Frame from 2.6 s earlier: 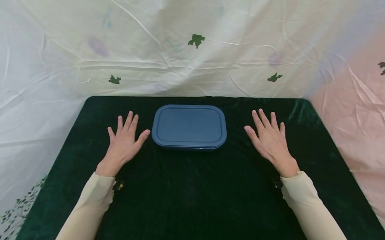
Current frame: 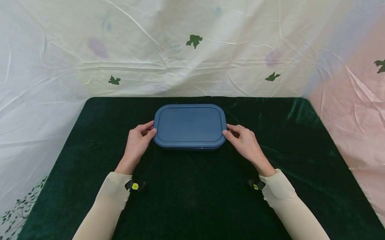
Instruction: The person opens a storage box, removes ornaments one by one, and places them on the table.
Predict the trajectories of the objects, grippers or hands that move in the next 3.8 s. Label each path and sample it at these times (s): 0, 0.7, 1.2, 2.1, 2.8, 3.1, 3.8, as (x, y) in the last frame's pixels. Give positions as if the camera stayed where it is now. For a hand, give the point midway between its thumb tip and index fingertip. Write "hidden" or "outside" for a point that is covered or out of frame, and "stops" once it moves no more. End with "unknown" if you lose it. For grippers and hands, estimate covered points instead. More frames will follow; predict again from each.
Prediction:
blue box lid: (190, 125) (190, 125) (191, 123) (215, 123) (238, 122) (245, 121) (265, 123)
left hand: (155, 124) (154, 125) (154, 123) (176, 123) (201, 120) (209, 119) (230, 120)
right hand: (225, 128) (225, 128) (229, 125) (254, 125) (276, 128) (284, 128) (303, 133)

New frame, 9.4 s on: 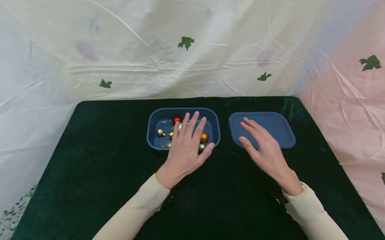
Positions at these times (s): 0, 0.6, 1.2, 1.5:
left hand: (211, 131) (182, 129) unknown
right hand: (241, 131) (225, 130) (219, 128) (217, 128)

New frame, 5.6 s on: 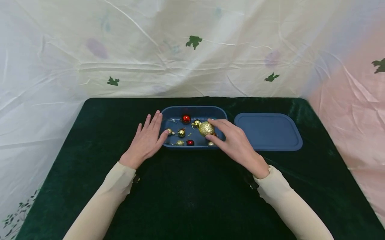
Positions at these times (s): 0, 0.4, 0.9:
large gold glitter ornament: (206, 129) (208, 139) (204, 151)
right hand: (207, 129) (209, 140) (204, 152)

